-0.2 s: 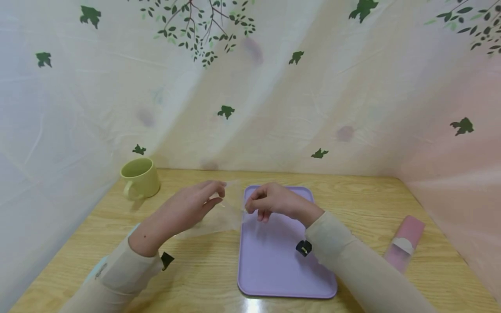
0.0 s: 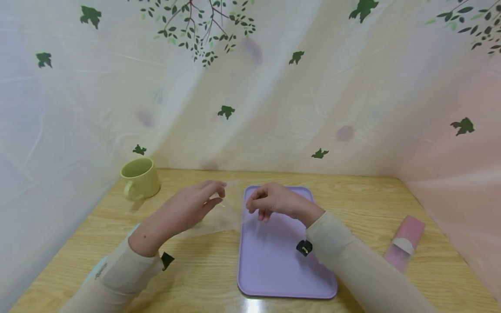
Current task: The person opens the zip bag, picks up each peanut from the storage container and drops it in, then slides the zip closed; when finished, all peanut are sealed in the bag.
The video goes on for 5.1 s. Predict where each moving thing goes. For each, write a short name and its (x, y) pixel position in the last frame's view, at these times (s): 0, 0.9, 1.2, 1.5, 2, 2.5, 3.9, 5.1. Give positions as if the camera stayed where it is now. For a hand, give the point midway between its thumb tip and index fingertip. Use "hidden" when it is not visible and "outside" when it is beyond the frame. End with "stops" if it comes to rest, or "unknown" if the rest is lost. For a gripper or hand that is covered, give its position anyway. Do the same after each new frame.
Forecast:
peanut in shell: hidden (278, 191) (278, 192) (277, 193) (277, 197) (272, 191) (243, 214) hidden
right hand: (249, 207) (278, 180) (279, 188) (279, 194) (279, 197) (272, 189) (244, 211) (236, 230)

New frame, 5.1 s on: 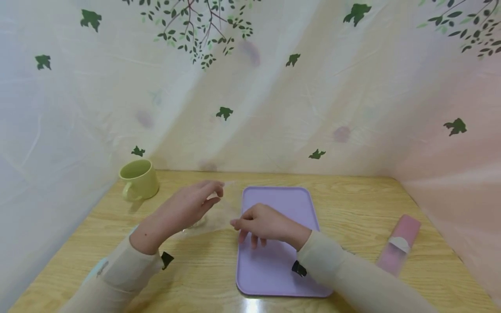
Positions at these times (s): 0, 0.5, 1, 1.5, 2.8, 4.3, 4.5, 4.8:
left hand: (221, 199) (227, 191) (236, 175) (229, 177) (201, 173) (182, 179) (181, 179) (177, 176)
right hand: (235, 230) (234, 230) (233, 233) (234, 235) (247, 196) (242, 189) stops

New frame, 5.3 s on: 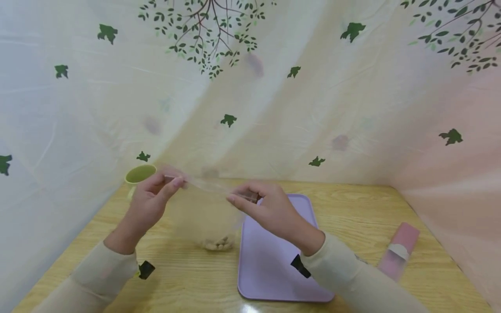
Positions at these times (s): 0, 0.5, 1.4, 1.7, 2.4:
clear plastic zip bag: (206, 215) (205, 219) (206, 224) (208, 226) (203, 222)
left hand: (184, 183) (190, 190) (201, 199) (206, 201) (193, 188)
right hand: (230, 199) (229, 199) (219, 202) (217, 203) (221, 188)

